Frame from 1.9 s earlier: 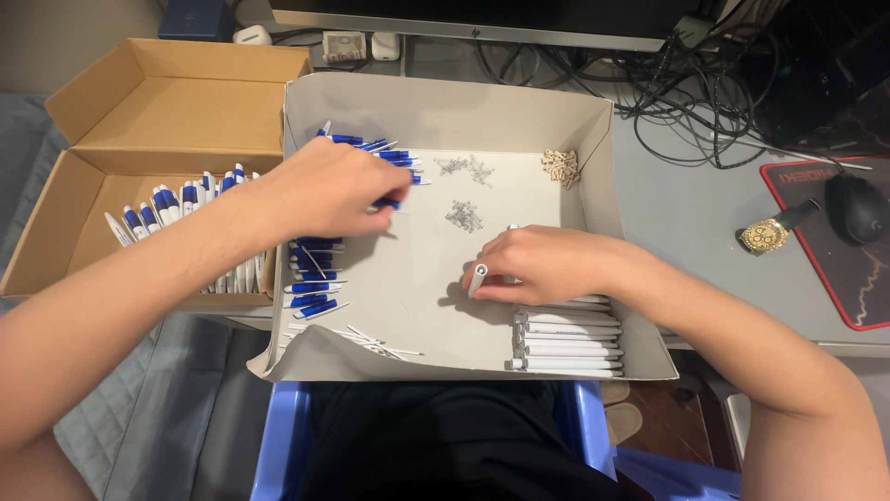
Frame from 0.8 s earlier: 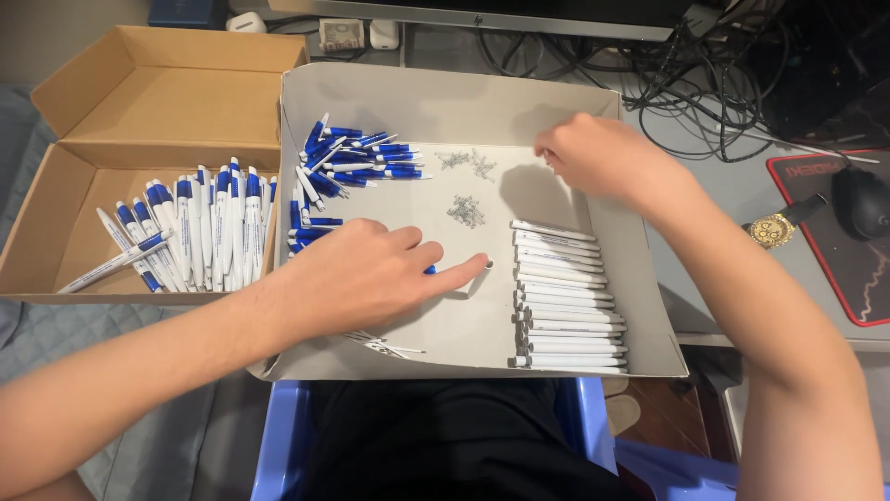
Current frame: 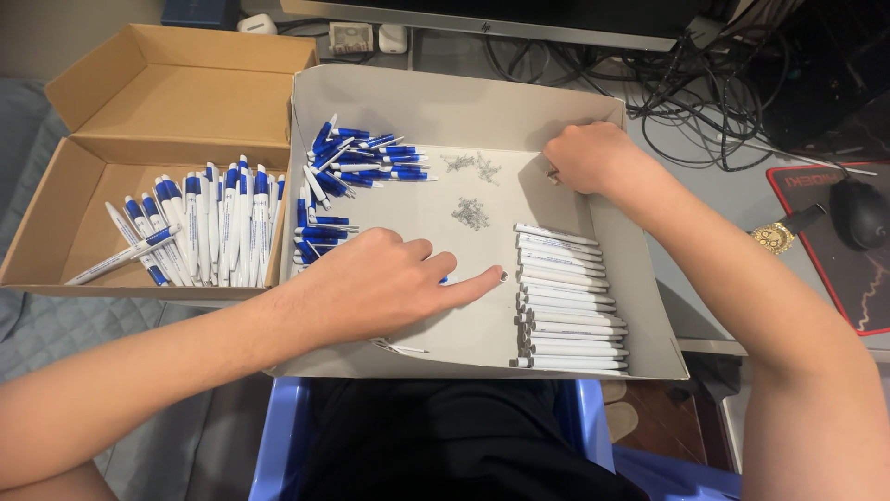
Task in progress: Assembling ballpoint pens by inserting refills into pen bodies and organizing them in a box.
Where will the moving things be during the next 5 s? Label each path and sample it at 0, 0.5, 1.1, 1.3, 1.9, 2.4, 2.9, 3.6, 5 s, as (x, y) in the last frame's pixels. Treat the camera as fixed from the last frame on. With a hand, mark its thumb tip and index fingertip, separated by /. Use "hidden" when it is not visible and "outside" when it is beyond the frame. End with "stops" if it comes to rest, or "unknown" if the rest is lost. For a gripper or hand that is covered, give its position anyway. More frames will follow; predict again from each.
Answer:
blue pen section with refill: (444, 280) (439, 276) (438, 275) (439, 275) (438, 275) (438, 275) (438, 275) hidden (458, 224)
left hand: (418, 280)/(490, 277) (410, 277)/(490, 271) (411, 276)/(490, 267) (412, 278)/(489, 268) (411, 275)/(490, 266) (413, 277)/(493, 268) (414, 278)/(492, 268) (419, 283)/(467, 259) (446, 232)/(456, 243)
right hand: (560, 175)/(571, 169) (551, 165)/(560, 162) (518, 248)/(504, 256) (519, 253)/(506, 258) (513, 260)/(504, 264) (511, 261)/(504, 265) (504, 264)/(508, 267) (505, 256)/(500, 267) (501, 259)/(490, 262)

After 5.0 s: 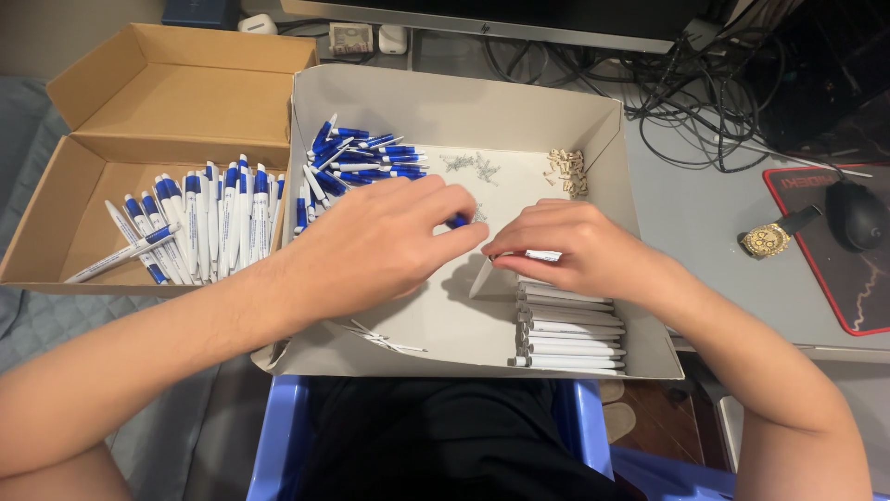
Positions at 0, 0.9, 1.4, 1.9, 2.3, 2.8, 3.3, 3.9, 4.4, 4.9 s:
white pen barrel: (481, 277) (481, 276) (480, 280) (479, 279) (479, 277) (515, 242) (517, 255) (488, 221) (489, 251) (488, 253)
blue pen section with refill: (456, 221) (491, 246) hidden hidden hidden (442, 238) (449, 252) (408, 221) (419, 240) (429, 256)
left hand: (444, 228)/(454, 240) (490, 259)/(477, 247) (499, 266)/(504, 237) (487, 262)/(493, 245) (488, 261)/(484, 253) (458, 255)/(467, 236) (469, 267)/(488, 251) (426, 227)/(433, 224) (436, 254)/(436, 266) (452, 285)/(456, 254)
right hand: (499, 256)/(487, 259) (499, 259)/(491, 261) (497, 262)/(493, 261) (492, 274)/(486, 266) (491, 276)/(498, 276) (509, 242)/(491, 244) (506, 254)/(490, 254) (553, 250)/(534, 213) (539, 259)/(520, 243) (542, 252)/(523, 249)

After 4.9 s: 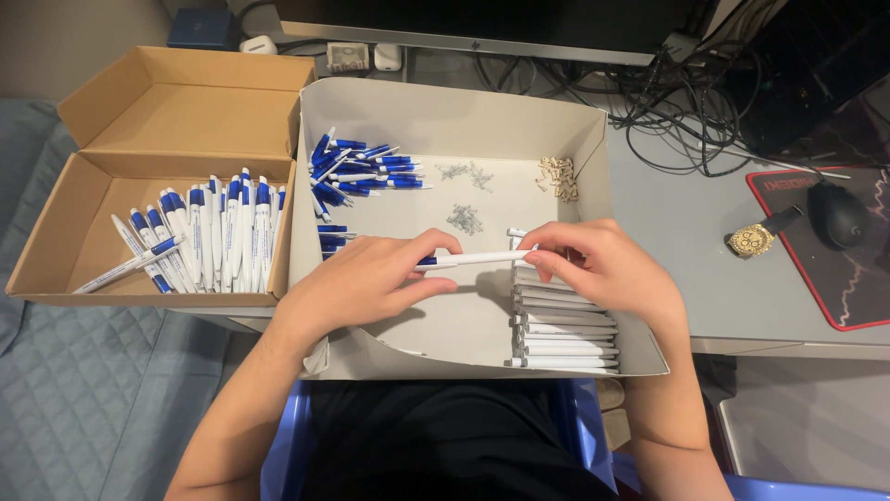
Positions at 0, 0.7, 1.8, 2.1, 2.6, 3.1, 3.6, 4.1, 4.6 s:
blue pen section with refill: (427, 262) (426, 266) (419, 274) stops
left hand: (450, 288)/(453, 259) (443, 281)/(446, 262) (439, 278)/(441, 282) (441, 282)/(449, 276) stops
right hand: (536, 255)/(517, 253) (534, 252)/(528, 273) (533, 263)/(518, 258) (533, 262)/(520, 261) (535, 260)/(523, 271) (534, 255)/(529, 277) (533, 258)/(536, 282) (527, 267)/(521, 283) (531, 265)/(544, 293)

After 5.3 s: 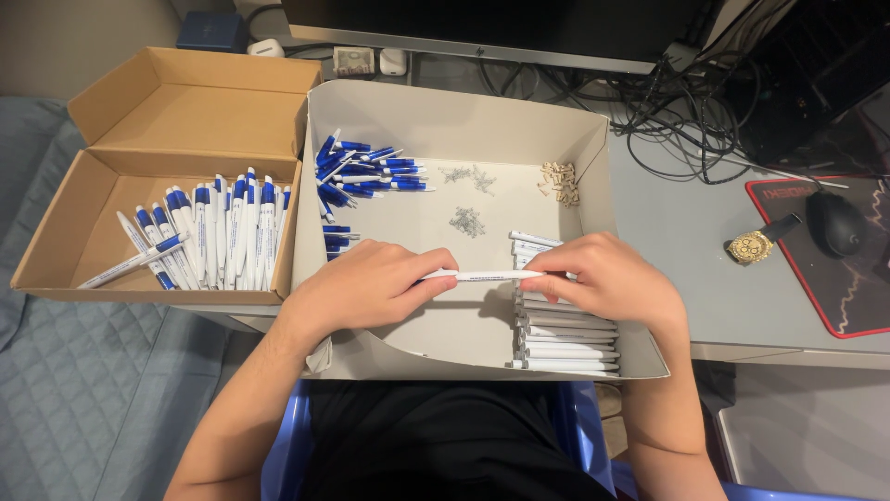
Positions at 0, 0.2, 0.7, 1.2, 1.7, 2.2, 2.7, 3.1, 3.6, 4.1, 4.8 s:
right hand: (526, 279)/(534, 295) (529, 277)/(544, 298) (528, 275)/(555, 303) (522, 273)/(552, 308) (528, 279)/(518, 291) (530, 274)/(544, 302) (530, 274)/(538, 299) (527, 279)/(518, 291) (527, 276)/(552, 307) (527, 276)/(557, 308) (529, 276)/(542, 303)

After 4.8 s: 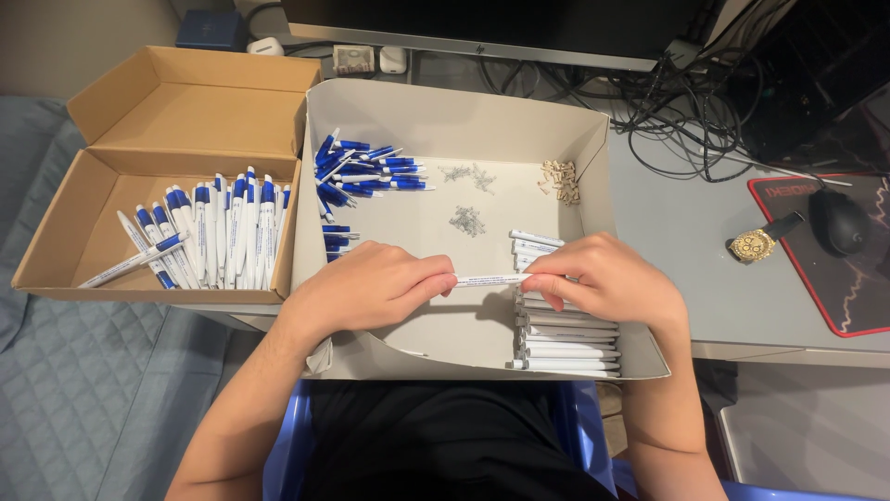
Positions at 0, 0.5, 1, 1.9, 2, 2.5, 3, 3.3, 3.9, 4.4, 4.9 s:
left hand: (448, 276)/(447, 295) (446, 276)/(450, 292) (446, 277)/(455, 291) (453, 305)/(445, 299) (453, 303)/(446, 295) (452, 290)/(437, 301) (453, 283)/(430, 305) (455, 295)/(440, 300) (451, 300)/(439, 298) (450, 294)/(432, 302) (453, 286)/(424, 306)
right hand: (529, 275)/(542, 302) (531, 280)/(548, 307) (529, 277)/(524, 293) (533, 278)/(549, 307) (532, 278)/(551, 307) (529, 287)/(522, 292) (533, 285)/(524, 278) (529, 281)/(527, 286) (531, 278)/(535, 298) (533, 277)/(545, 301) (529, 288)/(527, 290)

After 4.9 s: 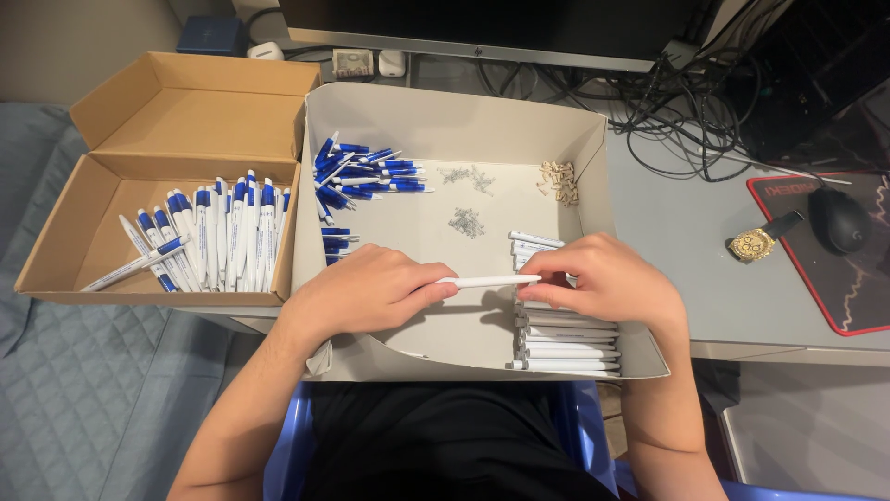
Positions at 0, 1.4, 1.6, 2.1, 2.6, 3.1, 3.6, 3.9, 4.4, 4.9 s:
white pen barrel: (487, 281) (487, 283) (487, 284) (483, 287) (481, 288) (486, 282) (486, 285) (482, 288) (482, 283) (402, 235)
blue pen section with refill: hidden (421, 291) (421, 291) (420, 292) (420, 292) (420, 291) (421, 292) (421, 293) (421, 289) (307, 181)
left hand: (452, 288)/(423, 307) (451, 296)/(428, 305) (455, 291)/(426, 306) (455, 299)/(429, 308) (451, 301)/(432, 304) (453, 295)/(428, 307) (452, 289)/(426, 309) (451, 304)/(431, 307) (453, 294)/(456, 286) (353, 202)/(354, 194)
right hand: (528, 290)/(526, 291) (522, 287)/(555, 308) (525, 292)/(527, 295) (527, 286)/(526, 304) (525, 281)/(555, 310) (525, 291)/(530, 299) (526, 284)/(525, 298) (526, 283)/(540, 308) (533, 277)/(543, 305) (532, 280)/(537, 299)

